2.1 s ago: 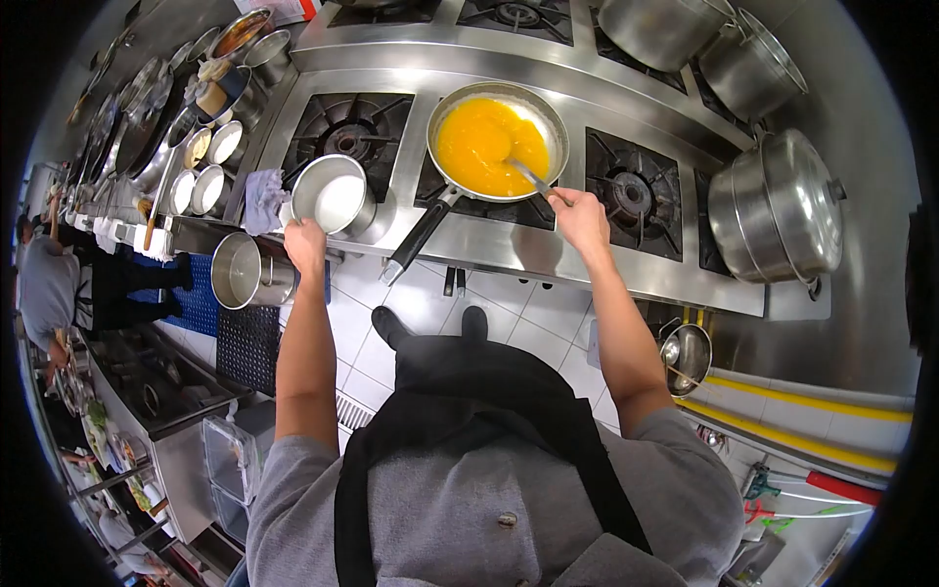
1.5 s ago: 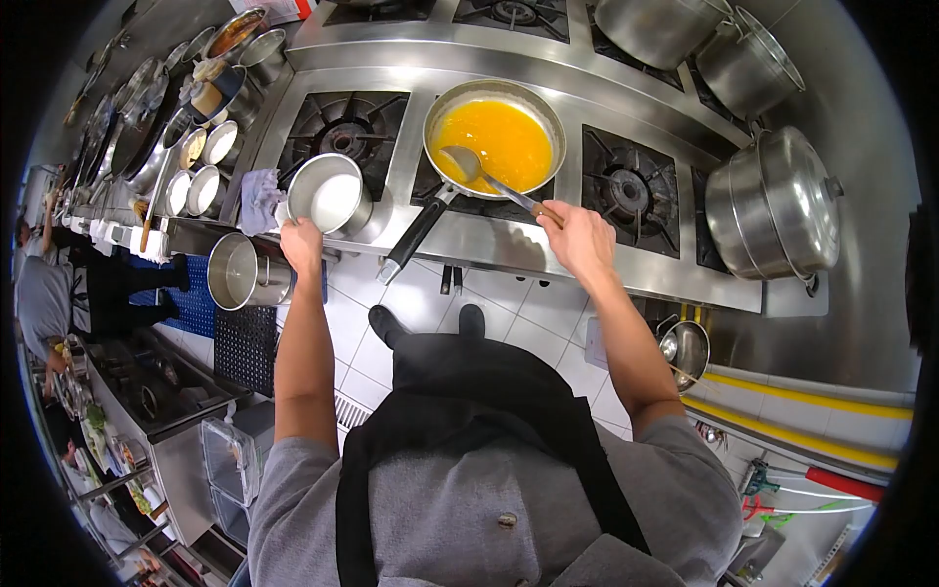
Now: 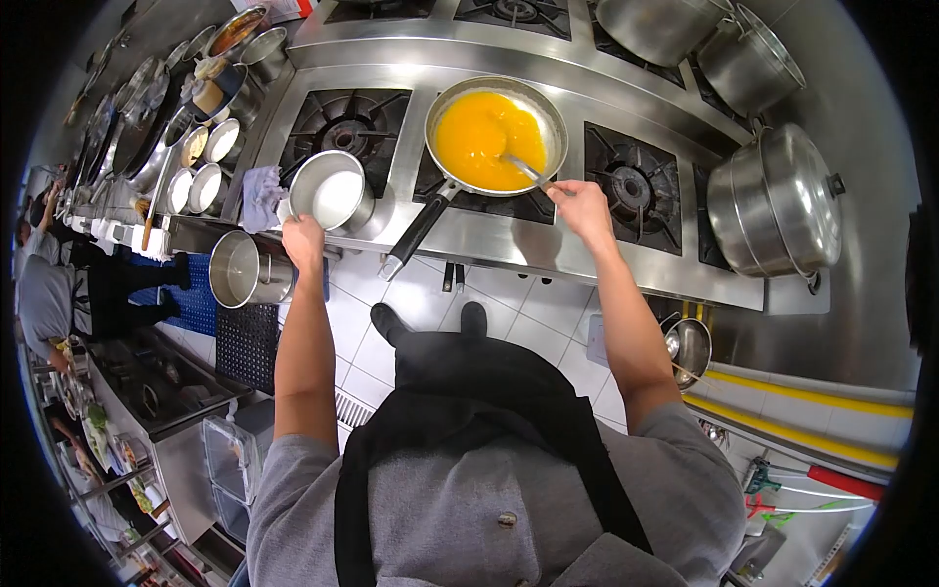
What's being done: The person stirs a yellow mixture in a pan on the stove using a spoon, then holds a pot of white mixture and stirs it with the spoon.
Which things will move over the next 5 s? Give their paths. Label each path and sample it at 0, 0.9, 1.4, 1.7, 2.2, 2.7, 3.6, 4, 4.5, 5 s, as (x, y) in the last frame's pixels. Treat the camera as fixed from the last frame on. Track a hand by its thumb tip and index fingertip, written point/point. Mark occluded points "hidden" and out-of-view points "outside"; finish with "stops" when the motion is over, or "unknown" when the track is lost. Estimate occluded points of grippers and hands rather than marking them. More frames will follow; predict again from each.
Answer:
metal spoon with wooden handle: (521, 166) (516, 175) (543, 140) (560, 147) (519, 182) (514, 150) (528, 145) (490, 148) (502, 177) (538, 143)
right hand: (550, 190)/(554, 188) (566, 216)/(565, 199) (581, 179)/(579, 159) (586, 190)/(587, 176) (553, 207)/(552, 203) (551, 198)/(559, 195) (552, 171)/(562, 169) (527, 178)/(534, 180) (548, 216)/(552, 200) (575, 188)/(579, 171)

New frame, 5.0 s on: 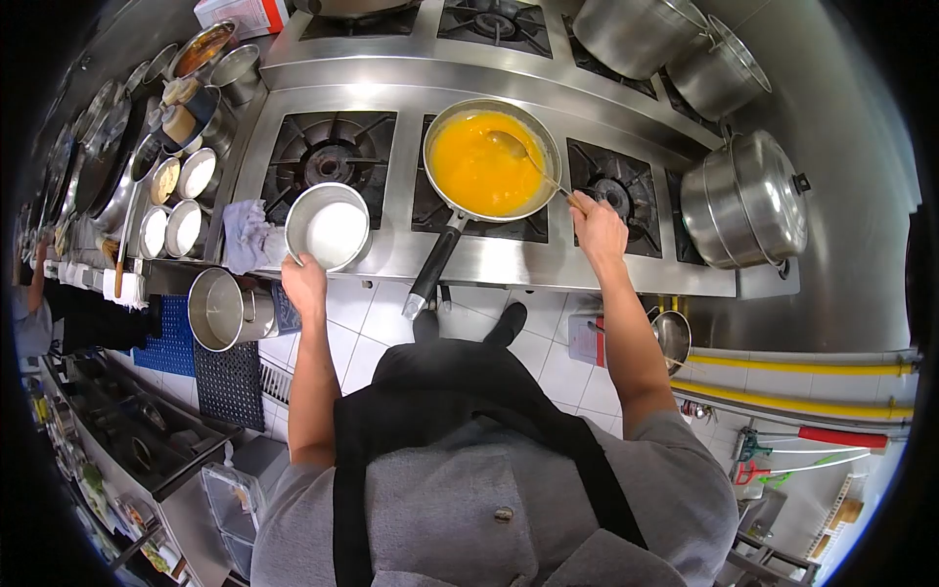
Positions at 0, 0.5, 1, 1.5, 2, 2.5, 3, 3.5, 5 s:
metal spoon with wooden handle: (538, 169) (539, 195) (489, 186) (519, 158) (562, 161) (504, 176) (488, 191) (532, 180) (541, 160)
right hand: (576, 211)/(578, 194) (573, 229)/(575, 219) (522, 218)/(527, 213) (561, 205)/(568, 198) (590, 200)/(595, 183) (538, 203)/(539, 201) (535, 228)/(541, 221) (568, 224)/(576, 215) (585, 210)/(594, 209)

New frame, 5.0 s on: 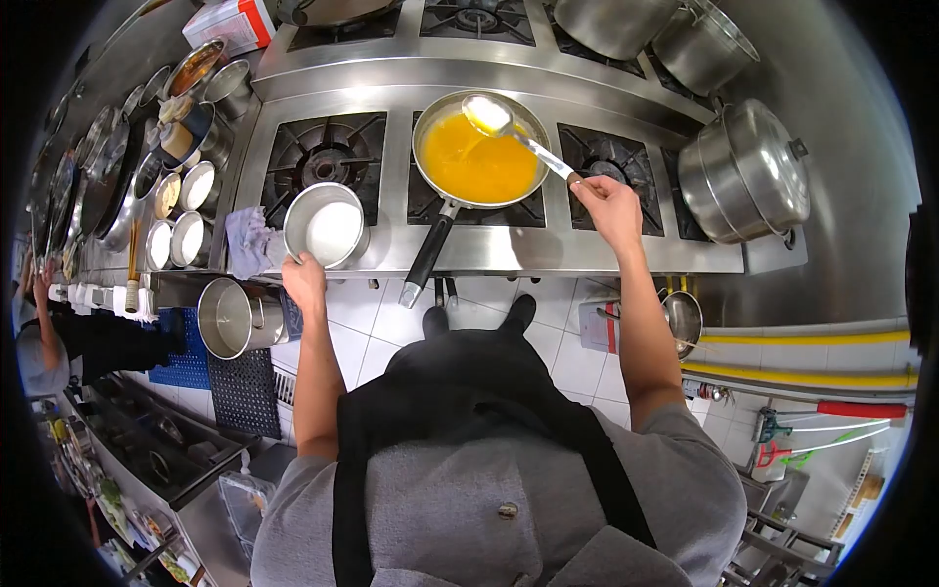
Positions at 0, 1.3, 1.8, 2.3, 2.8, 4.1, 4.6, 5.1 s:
metal spoon with wooden handle: (527, 142) (484, 167) (518, 193) (528, 148) (534, 179) (540, 141) (505, 165) (479, 174)
right hand: (574, 187)/(585, 186) (521, 188)/(525, 185) (572, 216)/(569, 202) (571, 185)/(570, 169) (570, 211)/(570, 206) (575, 179)/(582, 170) (534, 186)/(539, 184) (516, 204)/(523, 195)

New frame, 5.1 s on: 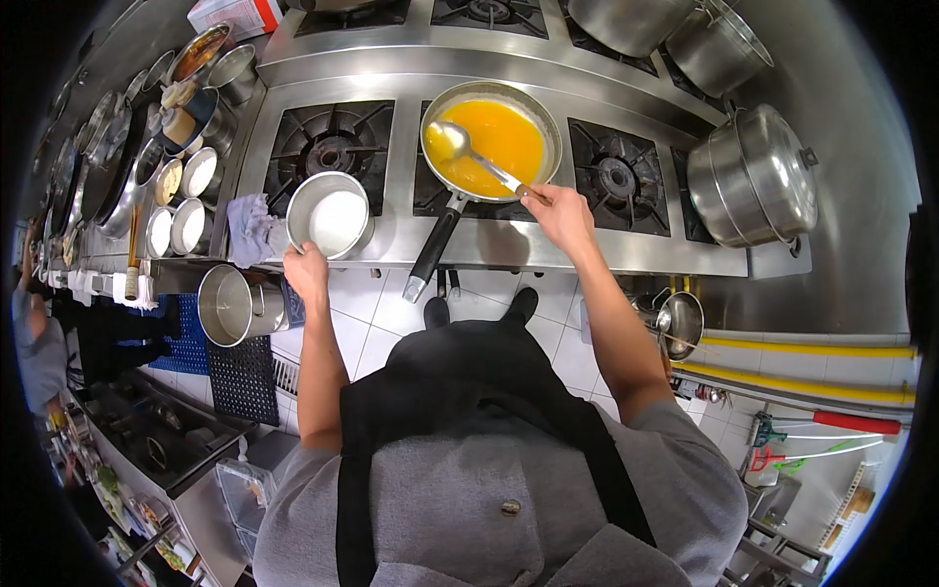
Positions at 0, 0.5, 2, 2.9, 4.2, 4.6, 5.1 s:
metal spoon with wooden handle: (489, 167) (525, 164) (501, 184) (531, 137) (517, 150) (558, 142) (500, 158)
right hand: (526, 200)/(532, 191) (566, 200)/(566, 185) (551, 214)/(550, 201) (575, 172)/(570, 155) (554, 195)/(559, 192) (585, 188)/(593, 175) (531, 187)/(537, 189)

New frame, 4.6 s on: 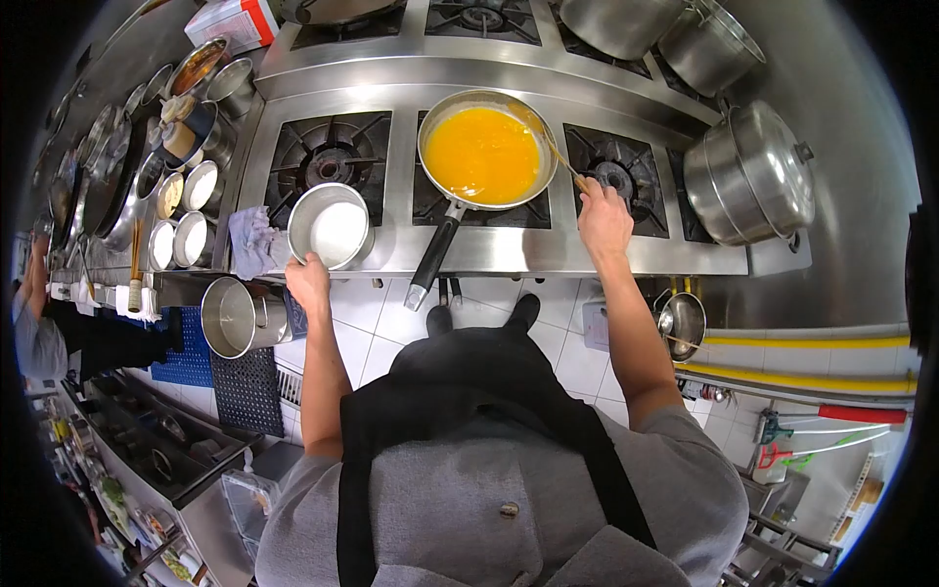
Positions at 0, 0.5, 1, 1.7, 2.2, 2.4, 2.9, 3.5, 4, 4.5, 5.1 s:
metal spoon with wooden handle: (553, 148) (497, 165) (512, 140) (542, 187) (484, 185) (481, 193) (534, 177) (551, 180) (483, 175) (472, 182) (523, 167)
right hand: (582, 193)/(589, 179) (528, 194)/(534, 196) (547, 185)/(556, 174) (571, 221)/(571, 212) (518, 224)/(518, 209) (519, 238)/(517, 217) (582, 222)/(576, 203) (576, 232)/(578, 204) (511, 210)/(513, 201) (512, 226)/(509, 203) (566, 210)/(558, 189)

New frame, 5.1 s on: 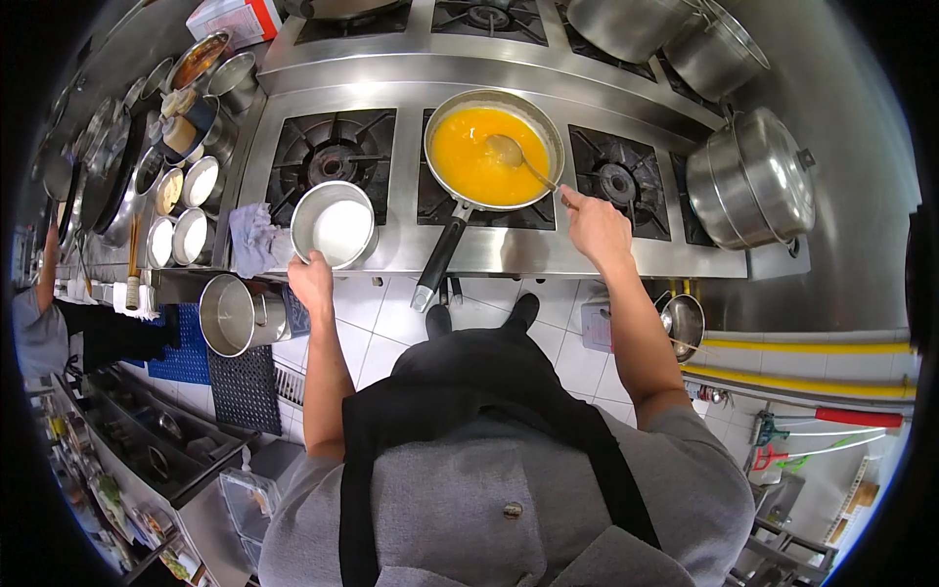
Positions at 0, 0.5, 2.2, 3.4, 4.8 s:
metal spoon with wooden handle: (531, 169) (562, 168) (548, 158) (530, 170) (515, 154)
right hand: (573, 213)/(565, 191) (592, 216)/(590, 190) (575, 199)/(574, 178) (571, 216)/(564, 194) (557, 195)/(557, 181)

